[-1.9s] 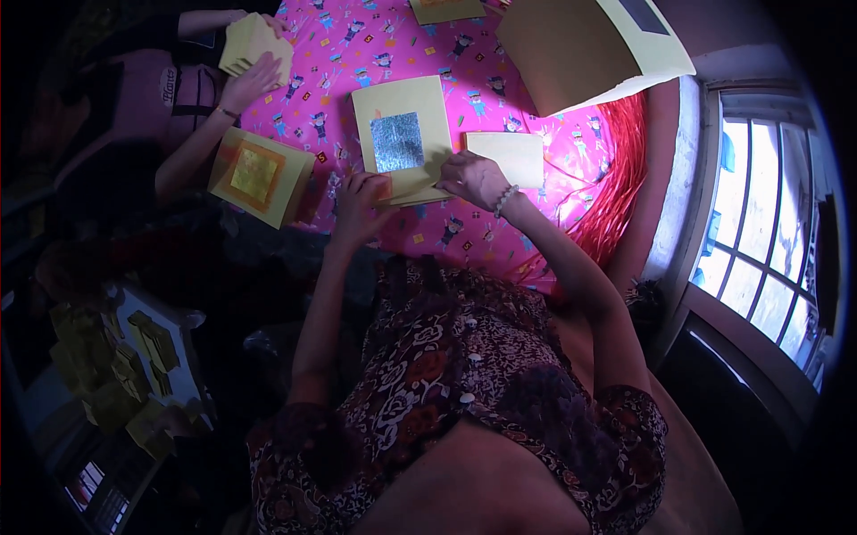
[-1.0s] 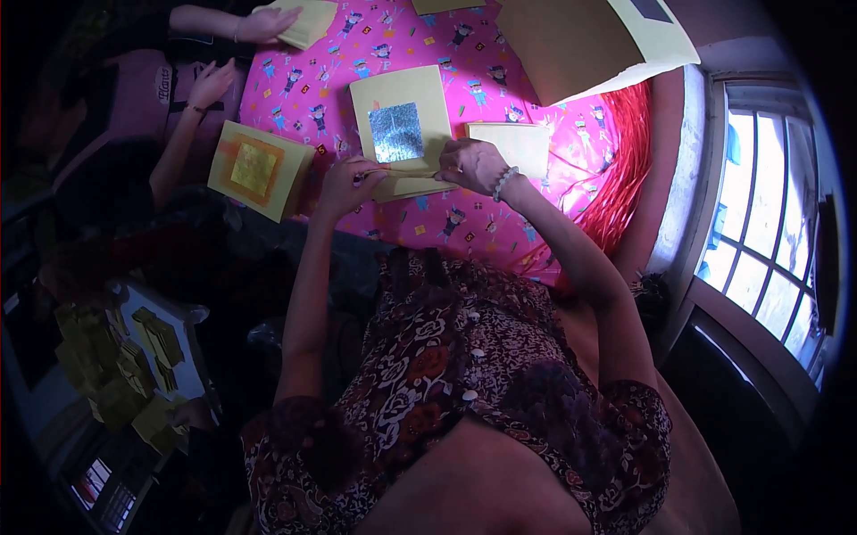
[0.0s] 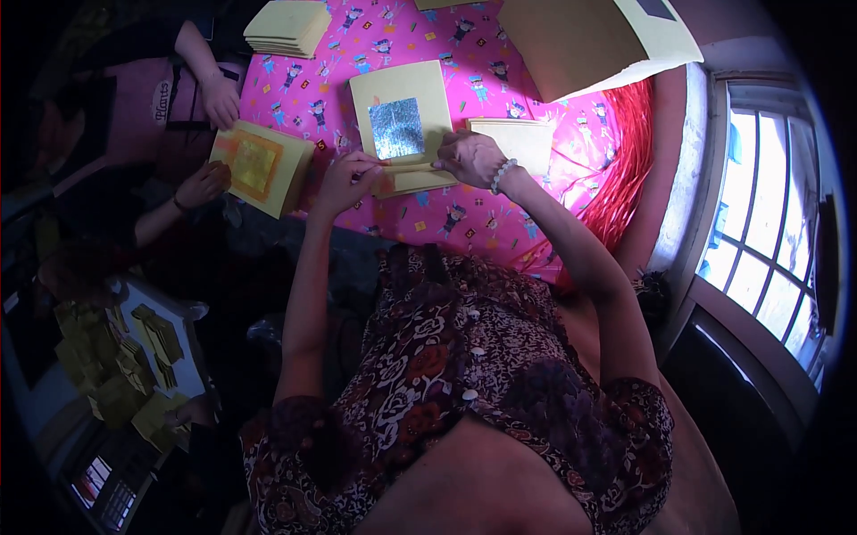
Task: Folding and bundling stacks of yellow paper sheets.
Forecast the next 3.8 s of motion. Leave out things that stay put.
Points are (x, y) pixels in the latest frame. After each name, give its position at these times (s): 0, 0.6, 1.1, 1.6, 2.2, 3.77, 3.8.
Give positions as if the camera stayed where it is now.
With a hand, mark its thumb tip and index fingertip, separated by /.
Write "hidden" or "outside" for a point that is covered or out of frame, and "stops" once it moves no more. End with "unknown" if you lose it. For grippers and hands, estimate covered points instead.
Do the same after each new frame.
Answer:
yellow paper sheets with silver foil square: (400, 118) (399, 110) (402, 98) (400, 102) (401, 104) (398, 96) (398, 97)
left hand: (379, 170)/(382, 165) (372, 157)/(369, 136) (371, 121)/(365, 123) (373, 128)/(361, 137) (371, 130)/(366, 139) (398, 125)/(386, 123) (397, 126)/(386, 125)

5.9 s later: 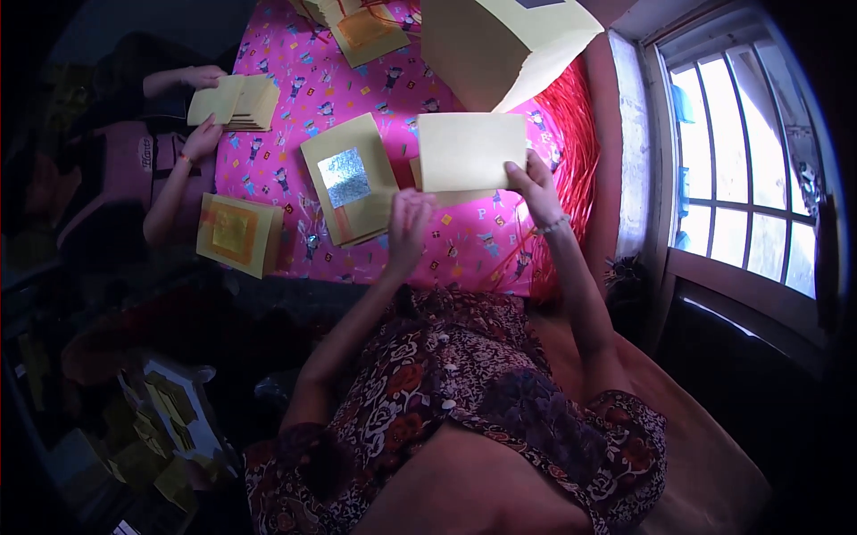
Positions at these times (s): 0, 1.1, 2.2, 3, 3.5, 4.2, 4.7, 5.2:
yellow paper sheets with silver foil square: (471, 151) (451, 177) (448, 169) stops
yellow paper sheets with silver foil square: (351, 178) (351, 178) (351, 178) (337, 180) (335, 180) (338, 181) (331, 176) (327, 153)
left hand: (426, 205)/(422, 192) (457, 236)/(442, 209) (428, 229)/(428, 212) (322, 232)/(333, 215) (322, 234)/(333, 215) (345, 237)/(340, 221) (337, 226)/(336, 216) (333, 186)/(323, 179)
right hand: (509, 163)/(506, 149) (479, 182)/(486, 172) (445, 176)/(448, 163) (400, 216)/(404, 209) (395, 209)/(406, 205) (401, 227)/(395, 202) (398, 217)/(386, 190) (383, 162)/(394, 156)

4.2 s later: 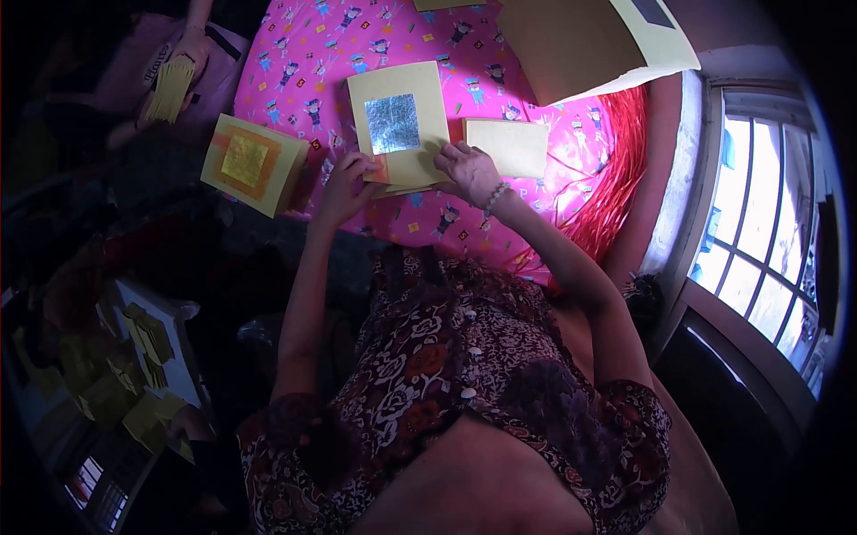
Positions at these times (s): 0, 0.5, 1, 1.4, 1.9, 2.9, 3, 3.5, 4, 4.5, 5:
yellow paper sheets with silver foil square: (399, 126) (395, 120) (398, 105) (395, 101) (396, 102) (395, 92) (396, 92) (394, 96) (395, 95) (389, 91) (484, 128)
left hand: (377, 187)/(376, 168) (370, 173)/(371, 162) (374, 128)/(363, 120) (369, 120)/(356, 119) (369, 116)/(350, 114) (397, 120)/(371, 114) (397, 120)/(371, 115) (396, 126)/(368, 112) (387, 122)/(366, 111) (355, 113)/(348, 115) (446, 147)/(440, 135)
right hand: (439, 187)/(439, 160) (440, 177)/(435, 146) (437, 115)/(447, 112) (428, 93)/(445, 102) (431, 95)/(447, 103) (410, 120)/(419, 113) (411, 121)/(420, 115) (412, 127)/(418, 119) (414, 130)/(418, 109) (413, 125)/(414, 114) (526, 135)/(524, 134)

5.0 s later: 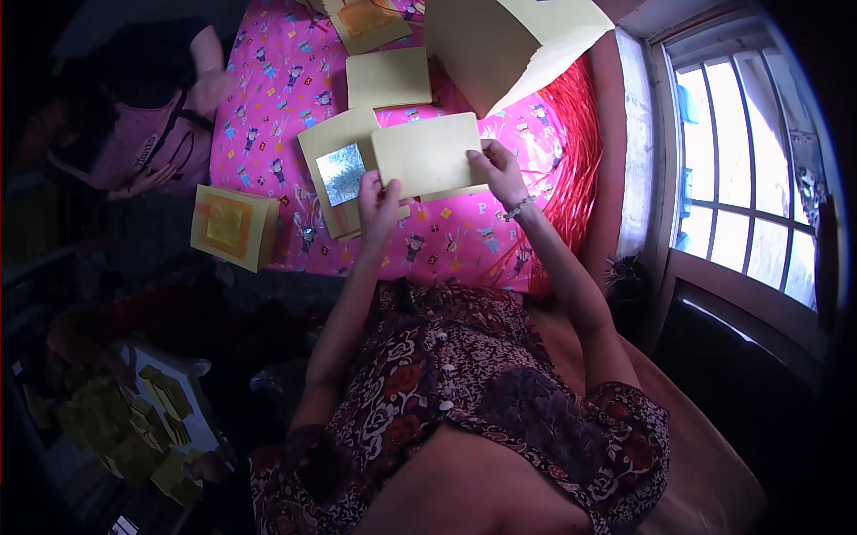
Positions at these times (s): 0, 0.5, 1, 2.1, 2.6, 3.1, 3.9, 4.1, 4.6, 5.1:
yellow paper sheets with silver foil square: (427, 155) (452, 167) (451, 165) (457, 161) stops
yellow paper sheets with silver foil square: (345, 174) (345, 174) (345, 174) (345, 174) (345, 174) (337, 169) (338, 168) (337, 162) (329, 144) (331, 136)
left hand: (396, 181)/(390, 171) (429, 186)/(411, 175) (421, 179)/(410, 161) (351, 221)/(356, 195) (330, 218)/(338, 200) (325, 214)/(335, 202) (350, 232)/(341, 209) (348, 226)/(339, 203) (327, 180)/(323, 178) (328, 174)/(321, 181)
right hand: (469, 152)/(469, 151) (480, 164)/(486, 159) (481, 165)/(489, 162) (424, 199)/(423, 177) (403, 216)/(400, 198) (399, 202)/(403, 195) (396, 199)/(404, 193) (396, 196)/(405, 191) (383, 174)/(388, 153) (377, 148)/(398, 150)

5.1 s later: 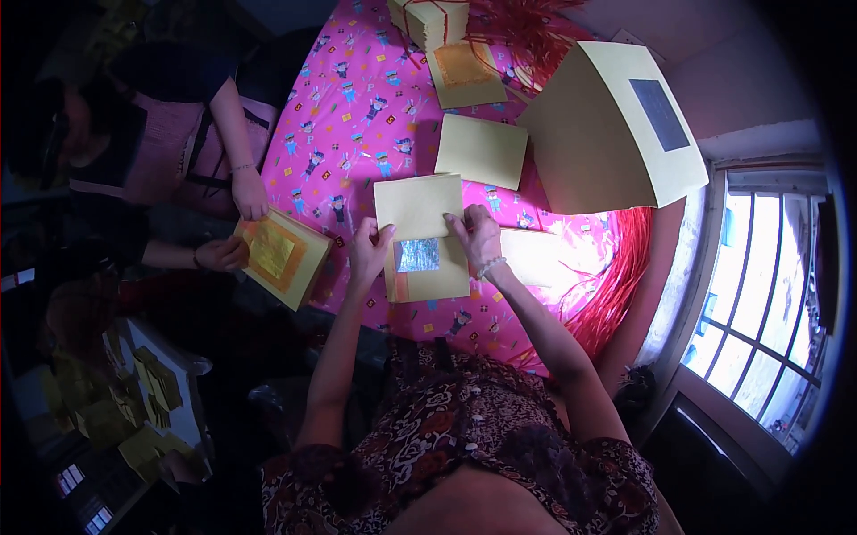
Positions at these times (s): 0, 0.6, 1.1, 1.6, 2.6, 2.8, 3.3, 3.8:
left hand: (391, 227)/(381, 231) (391, 225)/(382, 229) (394, 224)/(383, 220) (416, 225)/(400, 216) (412, 233)/(401, 225) (401, 236)/(392, 233) (394, 232)/(392, 229) (382, 214)/(374, 216)
right hand: (450, 218)/(468, 223) (448, 214)/(467, 218) (447, 213)/(464, 215) (443, 215)/(459, 209) (432, 231)/(444, 227) (430, 231)/(443, 224) (432, 236)/(435, 212) (433, 227)/(436, 222)

